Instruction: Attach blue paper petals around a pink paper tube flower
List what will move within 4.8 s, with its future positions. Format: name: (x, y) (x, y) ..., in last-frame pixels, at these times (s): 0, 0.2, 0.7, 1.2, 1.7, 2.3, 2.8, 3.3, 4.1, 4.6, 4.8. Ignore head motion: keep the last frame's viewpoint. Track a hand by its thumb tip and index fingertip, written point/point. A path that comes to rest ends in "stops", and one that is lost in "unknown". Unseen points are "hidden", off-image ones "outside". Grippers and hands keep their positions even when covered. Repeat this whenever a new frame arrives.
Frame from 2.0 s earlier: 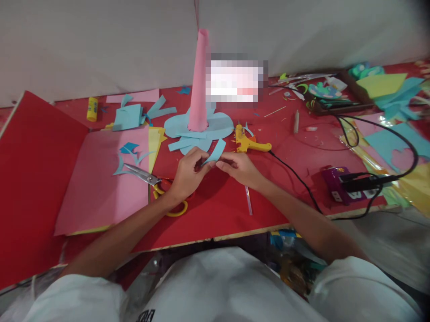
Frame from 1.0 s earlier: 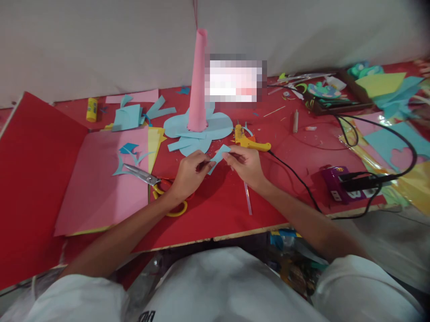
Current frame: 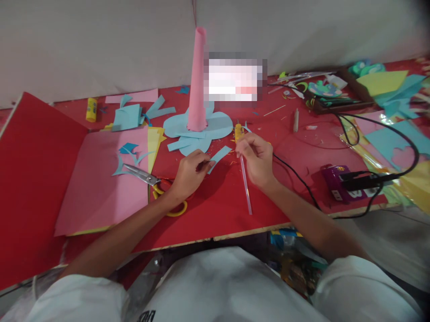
right hand: (242, 142)/(239, 154) (246, 137)/(237, 148) (224, 151)/(222, 158) (260, 129)/(251, 149) (234, 143)/(234, 148) (216, 162)/(217, 159) (222, 152)/(226, 153) (253, 131)/(251, 146) (251, 131)/(246, 142) (243, 135)/(250, 139) (244, 134)/(252, 138)

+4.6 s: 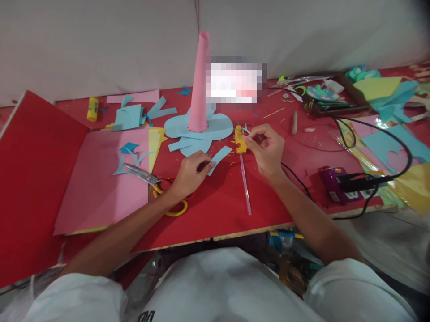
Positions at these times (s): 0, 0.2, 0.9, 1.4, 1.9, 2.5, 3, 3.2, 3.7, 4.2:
light blue paper strip: (219, 158) (219, 158) (219, 159) (210, 150) stops
wide light blue paper strip: (157, 106) (157, 106) (157, 106) (158, 103) (174, 114) (211, 153) (204, 146) (202, 144) stops
narrow light blue paper strip: (165, 112) (165, 112) (165, 112) (169, 110) (175, 126) (213, 159) stops
yellow hot glue gun: (241, 140) (241, 140) (241, 140) (241, 140) (241, 140) (241, 140) (241, 140) (241, 140) (238, 140) (240, 128)
left hand: (214, 162)/(208, 169) (214, 162)/(208, 170) (214, 162)/(209, 170) (168, 126)/(170, 115) (165, 120)/(166, 123) (205, 159)/(204, 163) (202, 153)/(199, 160) (201, 151)/(197, 159) stops
right hand: (244, 136)/(250, 140) (245, 136)/(252, 139) (245, 136)/(248, 141) (245, 139)/(247, 153) (239, 140)/(238, 150) (229, 156)/(215, 152) (234, 155)/(216, 153) (254, 143)/(241, 140) (252, 150)/(245, 138) (245, 137)/(244, 130)

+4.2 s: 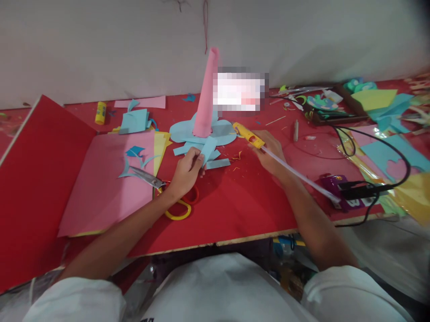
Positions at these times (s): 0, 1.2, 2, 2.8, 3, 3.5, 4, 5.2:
narrow light blue paper strip: (218, 164) (218, 164) (218, 164) (218, 164) (218, 164) (218, 164) (218, 164) (224, 153)
yellow hot glue gun: (250, 137) (250, 153) (250, 153) (250, 154) (250, 154) (251, 144) (247, 142) (250, 142)
right hand: (249, 143)/(248, 137) (251, 157)/(246, 149) (252, 157)/(247, 150) (245, 158)/(247, 154) (245, 158)/(249, 158) (250, 148)/(250, 145) (252, 146)/(251, 139) (228, 173)/(217, 162)

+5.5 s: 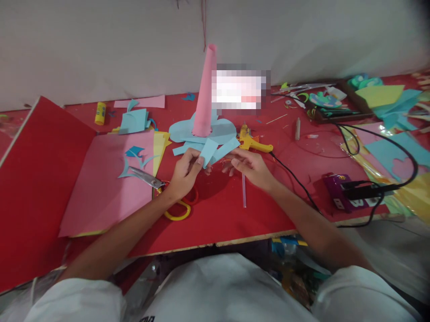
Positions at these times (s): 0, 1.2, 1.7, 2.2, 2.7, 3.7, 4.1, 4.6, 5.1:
wide light blue paper strip: (208, 151) (216, 158) (220, 160) (221, 159) stops
left hand: (204, 158)/(203, 163) (216, 163)/(208, 167) (216, 165)/(207, 162) (216, 163)/(210, 164) (216, 166)/(210, 170) stops
right hand: (231, 161)/(219, 156) (227, 157)/(225, 165) (223, 162)/(222, 165) (226, 156)/(226, 166) (227, 156)/(229, 163) (223, 159)/(231, 166) (268, 131)/(265, 152) (224, 160)/(228, 163) (257, 138)/(241, 153)

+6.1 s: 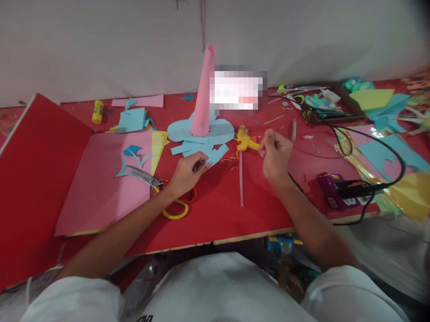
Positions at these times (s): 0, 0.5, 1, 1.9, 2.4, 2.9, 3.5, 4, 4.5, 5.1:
right hand: (272, 129)/(265, 149) (243, 141)/(242, 149) (229, 154)/(229, 155) (228, 151)/(232, 159) (226, 154)/(227, 157) (246, 139)/(249, 159) (226, 154)/(235, 164) (239, 145)/(237, 159) (226, 157)/(240, 164) (233, 149)/(230, 157)

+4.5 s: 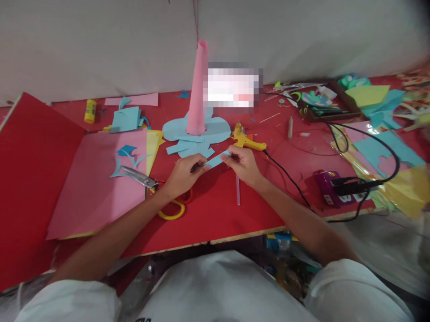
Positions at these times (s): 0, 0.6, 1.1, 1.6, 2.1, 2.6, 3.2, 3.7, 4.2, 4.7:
wide light blue paper strip: (216, 160) (217, 161) (216, 160) (218, 160) (219, 161) (215, 154) (215, 154) (160, 150) (186, 141) (175, 143)
yellow hot glue gun: (243, 140) (243, 140) (243, 140) (243, 140) (243, 140) (243, 140) (240, 144) (238, 145) (219, 127) (223, 131)
left hand: (211, 164)/(206, 168) (208, 165)/(204, 169) (209, 165)/(206, 168) (209, 165)/(205, 169) (208, 166)/(206, 170) (203, 163)/(204, 164) (199, 162)/(203, 164) (151, 142)/(154, 138) (176, 150)/(176, 145) (168, 140)/(165, 130)
right hand: (220, 156)/(236, 163) (228, 148)/(226, 156) (223, 148)/(230, 163) (225, 147)/(237, 161) (231, 145)/(238, 160) (249, 136)/(248, 131) (252, 151)/(245, 135) (250, 150)/(245, 139) (233, 137)/(227, 125) (228, 134)/(230, 134)

